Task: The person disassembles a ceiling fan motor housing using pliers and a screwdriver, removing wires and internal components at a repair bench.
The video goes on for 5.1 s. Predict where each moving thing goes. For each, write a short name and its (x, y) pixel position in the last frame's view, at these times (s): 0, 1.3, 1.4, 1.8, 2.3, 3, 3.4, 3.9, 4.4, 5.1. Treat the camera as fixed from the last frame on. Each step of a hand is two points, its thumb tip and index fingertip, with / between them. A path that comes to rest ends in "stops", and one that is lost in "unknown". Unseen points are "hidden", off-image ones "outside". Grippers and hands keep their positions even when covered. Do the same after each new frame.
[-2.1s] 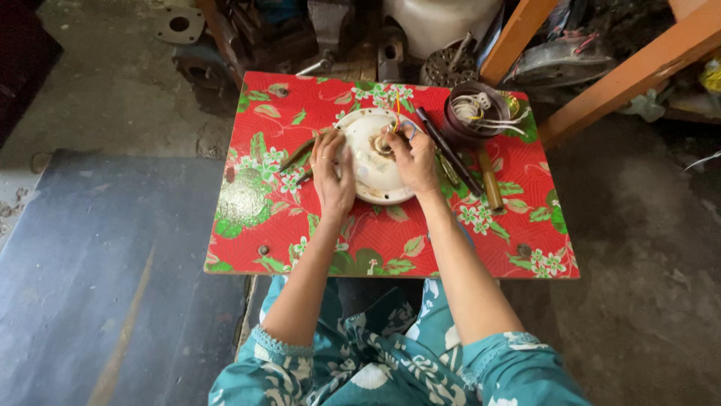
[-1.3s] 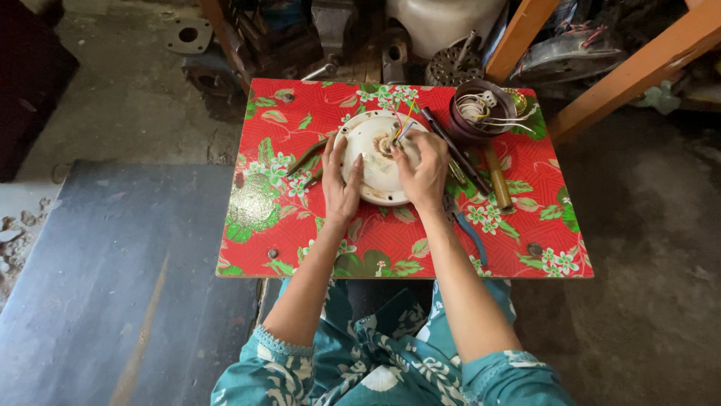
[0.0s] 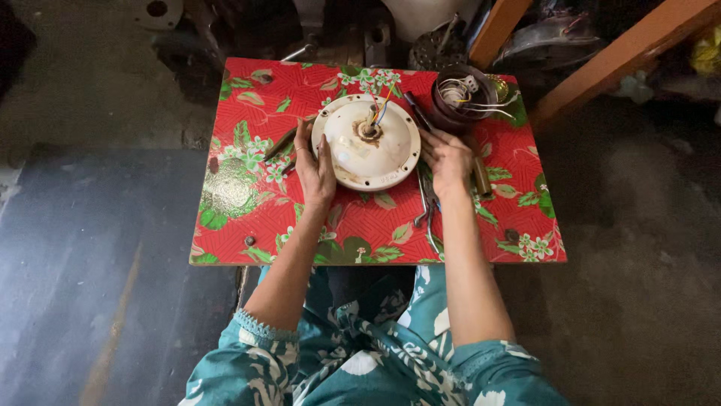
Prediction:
screwdriver with olive handle: hidden hidden (427, 160) (439, 139) (430, 143) (408, 156) (399, 166) (406, 153) (403, 153) (415, 124)
left hand: (323, 138)/(299, 119) (315, 140)/(308, 125) (315, 140)/(307, 125) (316, 141)/(309, 126) (315, 141)/(308, 127) (316, 142)/(307, 126) (316, 142)/(307, 127) (316, 142)/(308, 127) (320, 152)/(310, 130) (380, 204)/(358, 137)
right hand: (437, 146)/(431, 128) (427, 163)/(434, 151) (428, 164)/(437, 154) (438, 142)/(440, 124) (425, 147)/(430, 132) (408, 145)/(419, 134) (394, 149)/(409, 127) (392, 155)/(407, 125) (399, 155)/(406, 128) (409, 121)/(414, 105)

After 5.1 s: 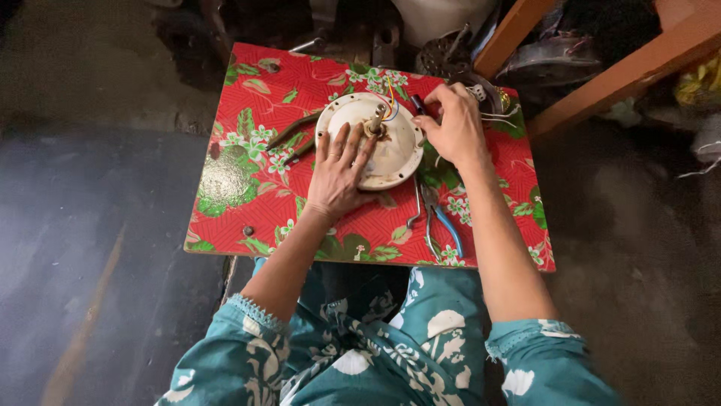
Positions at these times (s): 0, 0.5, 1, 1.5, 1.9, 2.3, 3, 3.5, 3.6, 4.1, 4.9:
screwdriver with olive handle: (431, 127) (433, 124) (436, 123) (439, 128) (430, 118) (433, 121) (426, 145) (415, 158) (420, 153) (413, 161) (417, 153)
right hand: (422, 125)/(429, 110) (416, 121)/(442, 105) (417, 113)/(445, 101) (431, 132)/(442, 107) (425, 126)/(434, 102) (419, 122)/(444, 111) (414, 147)/(423, 133) (407, 161)/(410, 132) (400, 158)/(422, 134) (411, 164)/(414, 152) (395, 159)/(417, 136)

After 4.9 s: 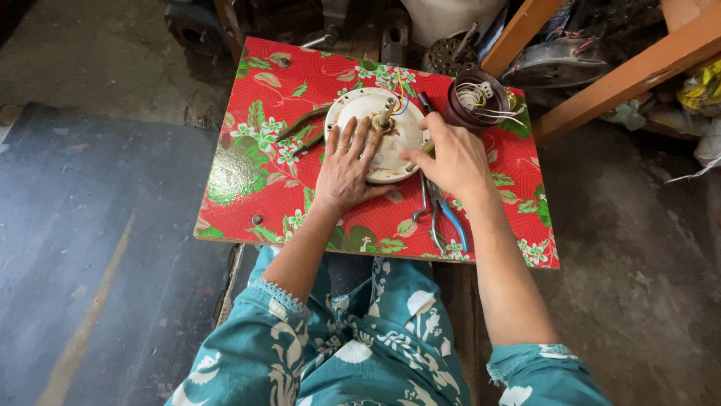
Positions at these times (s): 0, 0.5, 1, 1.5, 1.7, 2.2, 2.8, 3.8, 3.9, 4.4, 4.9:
screwdriver with olive handle: (425, 149) (420, 152) (416, 150) (416, 155) (420, 153) (417, 151) (415, 160) (439, 122) (461, 111) (428, 135) (419, 147)
left hand: (392, 193)/(378, 128) (392, 192)/(377, 129) (392, 191)/(378, 126) (393, 192)/(378, 127) (393, 191)/(379, 127) (392, 192)/(378, 126) (391, 192)/(378, 128) (413, 186)/(371, 135) (399, 201)/(370, 134) (395, 190)/(381, 127) (394, 189)/(380, 127)
right hand: (402, 154)/(425, 132) (415, 153)/(417, 137) (413, 146)/(417, 122) (412, 146)/(423, 139) (420, 156)/(421, 146) (412, 147)/(418, 127) (417, 152)/(419, 144) (438, 118)/(444, 106) (454, 109)/(463, 96) (420, 134)/(428, 117) (407, 151)/(414, 134)

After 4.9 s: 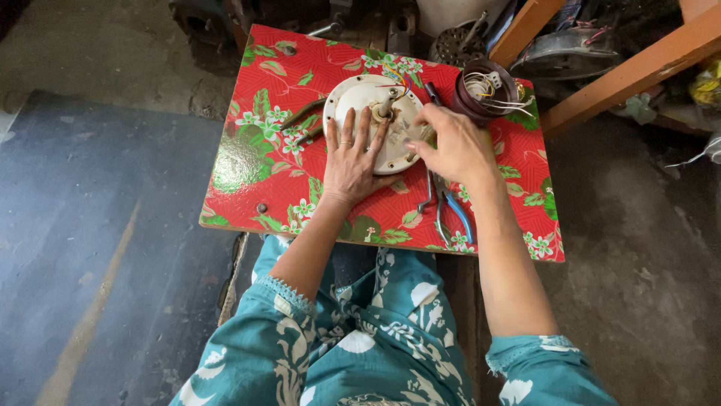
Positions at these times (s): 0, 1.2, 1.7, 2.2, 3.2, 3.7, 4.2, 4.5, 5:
screwdriver with olive handle: (425, 138) (416, 154) (416, 149) (416, 150) (448, 116) (444, 123) (453, 118) (433, 132) (415, 138)
right hand: (412, 142)/(420, 124) (419, 151)/(413, 145) (409, 141)/(411, 128) (415, 132)/(427, 129) (441, 124)/(450, 105) (436, 122)/(447, 108) (445, 115)/(458, 106) (427, 125)/(437, 116) (410, 118)/(422, 109)

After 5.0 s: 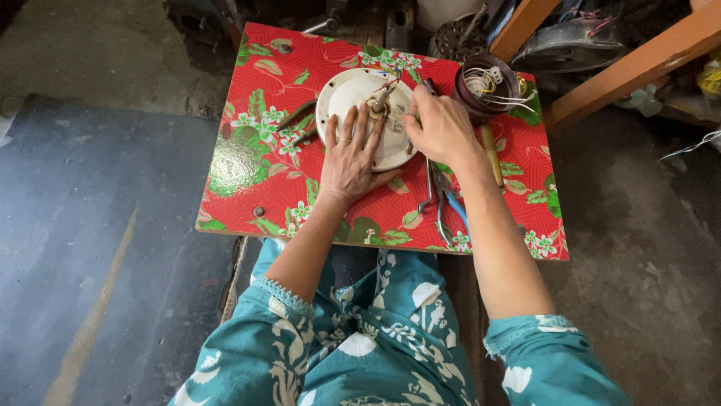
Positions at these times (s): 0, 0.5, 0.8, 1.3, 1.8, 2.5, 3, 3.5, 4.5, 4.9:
screwdriver with olive handle: (412, 138) (426, 132) (420, 138) (419, 138) (419, 138) (421, 137) (443, 119) (432, 137) (412, 142) (411, 140)
right hand: (407, 117)/(419, 108) (413, 127)/(436, 110) (413, 143)/(418, 128) (410, 138)/(419, 127) (413, 125)/(440, 122) (420, 146)/(430, 136) (440, 127)/(443, 112) (427, 145)/(428, 129) (405, 142)/(411, 128) (405, 135)/(411, 110)

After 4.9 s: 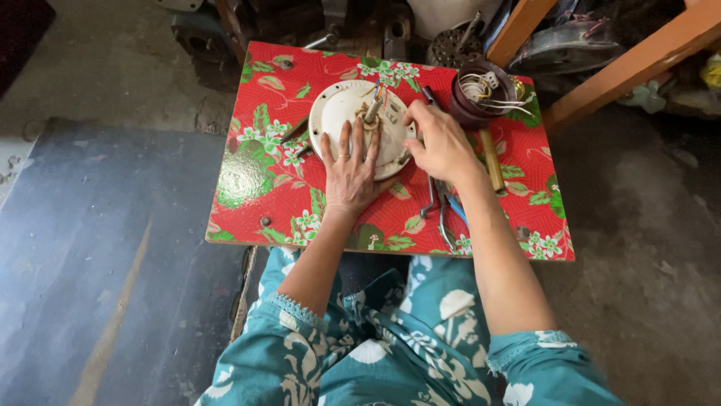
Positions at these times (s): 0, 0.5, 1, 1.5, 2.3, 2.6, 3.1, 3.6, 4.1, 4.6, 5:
screwdriver with olive handle: (410, 147) (418, 138) (418, 139) (420, 133) (424, 130) (419, 131) (420, 133) (420, 131) (409, 137) (418, 129) (421, 138)
left hand: (397, 182)/(375, 127) (396, 182)/(375, 126) (398, 181)/(377, 128) (400, 165)/(397, 138) (414, 157)/(405, 147) (414, 154)/(412, 140) (418, 157)/(405, 138) (416, 155)/(397, 143) (410, 156)/(408, 145) (414, 154)/(413, 135) (415, 156)/(404, 141)
right hand: (404, 142)/(408, 117) (407, 141)/(422, 114) (401, 139)/(425, 115) (414, 142)/(423, 119) (407, 122)/(425, 124) (407, 132)/(409, 111) (415, 138)/(416, 124) (404, 139)/(420, 132) (411, 137)/(406, 127) (414, 130)/(418, 120) (407, 145)/(414, 123)

